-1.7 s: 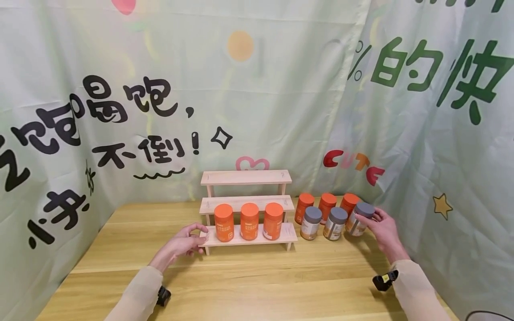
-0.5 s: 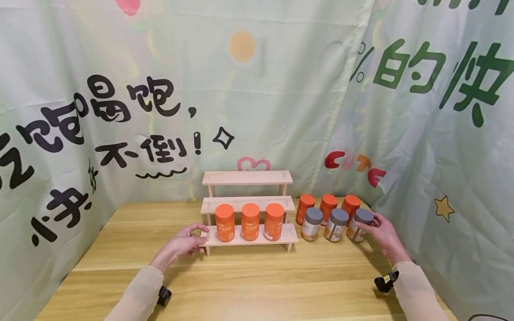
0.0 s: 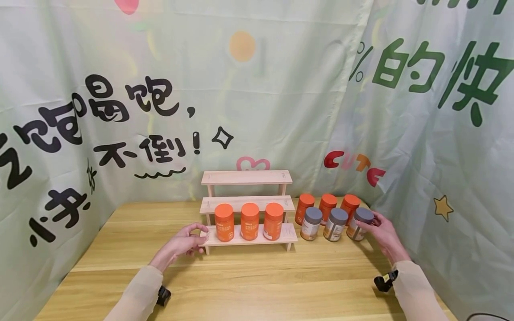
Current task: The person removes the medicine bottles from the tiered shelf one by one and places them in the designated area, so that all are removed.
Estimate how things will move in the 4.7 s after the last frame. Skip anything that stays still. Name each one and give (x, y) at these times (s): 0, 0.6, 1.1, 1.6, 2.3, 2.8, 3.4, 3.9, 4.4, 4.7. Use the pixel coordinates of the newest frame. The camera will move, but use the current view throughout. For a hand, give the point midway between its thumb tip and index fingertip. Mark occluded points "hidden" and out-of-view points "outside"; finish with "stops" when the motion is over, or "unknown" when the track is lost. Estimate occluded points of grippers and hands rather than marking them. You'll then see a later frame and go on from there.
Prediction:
orange medicine bottle: (273, 221) (273, 221) (273, 221) (273, 221) (273, 221) (273, 221) (273, 221) (279, 221) (292, 223) (301, 226)
right hand: (369, 216) (375, 206) (354, 208) (318, 213) (288, 217) (278, 216) (276, 215) (283, 214) (297, 217) (306, 220)

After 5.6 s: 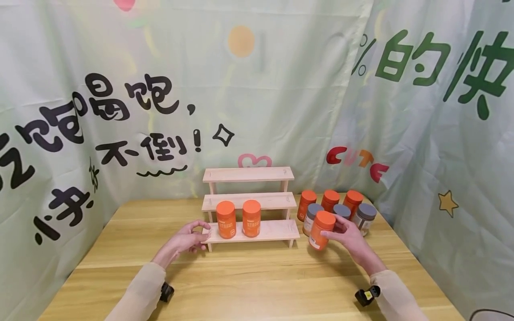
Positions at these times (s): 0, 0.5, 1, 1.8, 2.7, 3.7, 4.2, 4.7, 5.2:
right hand: (329, 224) (331, 230) (331, 234) (332, 232) (333, 231) (329, 216) (303, 221) (273, 225) (263, 219)

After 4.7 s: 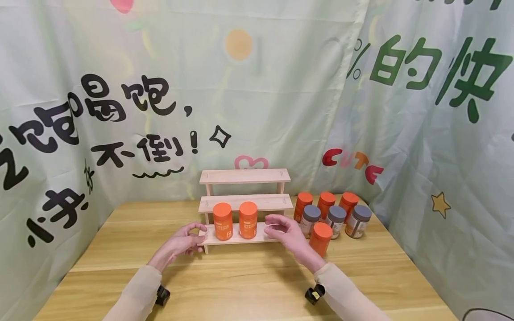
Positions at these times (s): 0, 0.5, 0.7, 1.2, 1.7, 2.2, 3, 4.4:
orange medicine bottle: (248, 220) (248, 220) (248, 220) (247, 220) (250, 221) (262, 220) (285, 217) (336, 210)
right hand: (270, 226) (260, 221) (255, 217) (248, 215) (251, 214) (263, 212) (288, 208) (342, 199)

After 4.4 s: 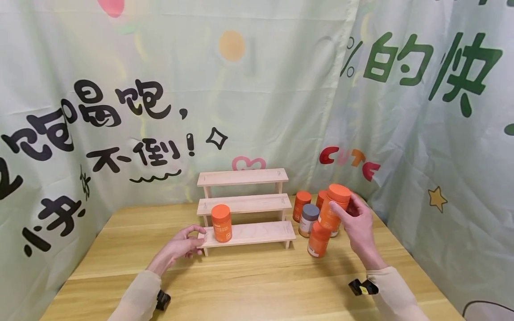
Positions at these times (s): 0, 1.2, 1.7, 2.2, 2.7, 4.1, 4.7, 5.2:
orange medicine bottle: (334, 208) (352, 220) (349, 230) (347, 237) stops
right hand: (340, 197) (360, 212) (357, 222) (353, 228) (354, 231) (359, 220) (348, 219) (319, 223)

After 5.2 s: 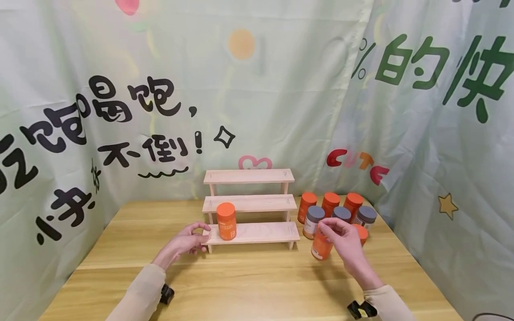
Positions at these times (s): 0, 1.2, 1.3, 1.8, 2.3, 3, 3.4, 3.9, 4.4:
orange medicine bottle: (226, 221) (226, 221) (226, 221) (226, 221) (227, 221) (229, 222) (233, 220) (246, 220) (266, 215)
right hand: (324, 225) (257, 231) (253, 230) (239, 223) (230, 215) (229, 216) (232, 213) (247, 212) (268, 207)

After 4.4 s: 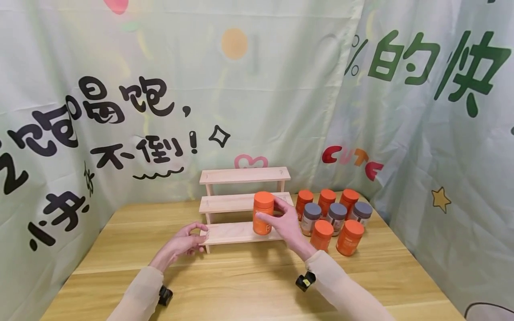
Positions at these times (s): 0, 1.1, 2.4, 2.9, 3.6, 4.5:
orange medicine bottle: (263, 213) (311, 197) (367, 199) (378, 205) (378, 221) (376, 238)
right hand: (265, 206) (315, 192) (373, 191) (385, 200) (384, 216) (383, 235)

